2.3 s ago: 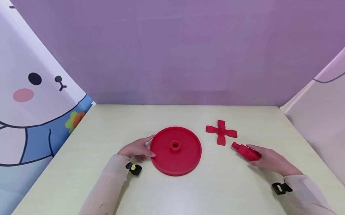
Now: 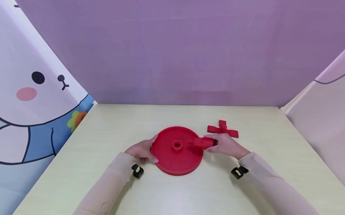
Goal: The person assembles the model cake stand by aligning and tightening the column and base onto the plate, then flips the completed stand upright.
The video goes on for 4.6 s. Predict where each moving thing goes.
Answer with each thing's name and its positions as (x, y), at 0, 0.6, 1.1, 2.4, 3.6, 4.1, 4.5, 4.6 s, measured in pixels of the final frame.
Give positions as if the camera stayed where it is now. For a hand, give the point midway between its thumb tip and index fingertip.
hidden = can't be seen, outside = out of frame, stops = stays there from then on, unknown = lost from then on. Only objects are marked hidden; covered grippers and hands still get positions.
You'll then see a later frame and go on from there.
red threaded column: (202, 143) (191, 141) (187, 141) (180, 138) stops
right hand: (204, 144) (194, 142) (190, 141) (176, 132) stops

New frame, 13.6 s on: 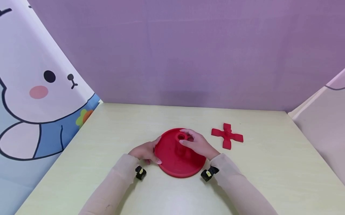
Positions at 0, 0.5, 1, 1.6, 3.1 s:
right hand: (179, 137) (180, 136) (179, 139) (178, 137) (209, 126)

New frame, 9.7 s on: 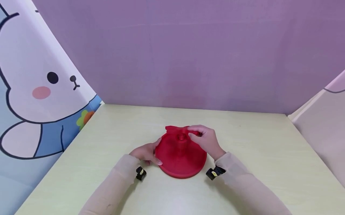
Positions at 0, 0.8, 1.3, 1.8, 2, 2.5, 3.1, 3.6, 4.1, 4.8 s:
right hand: (187, 132) (185, 142) (186, 141) (192, 128) (190, 129) (189, 128) (187, 131) (191, 136) (189, 141) (187, 132)

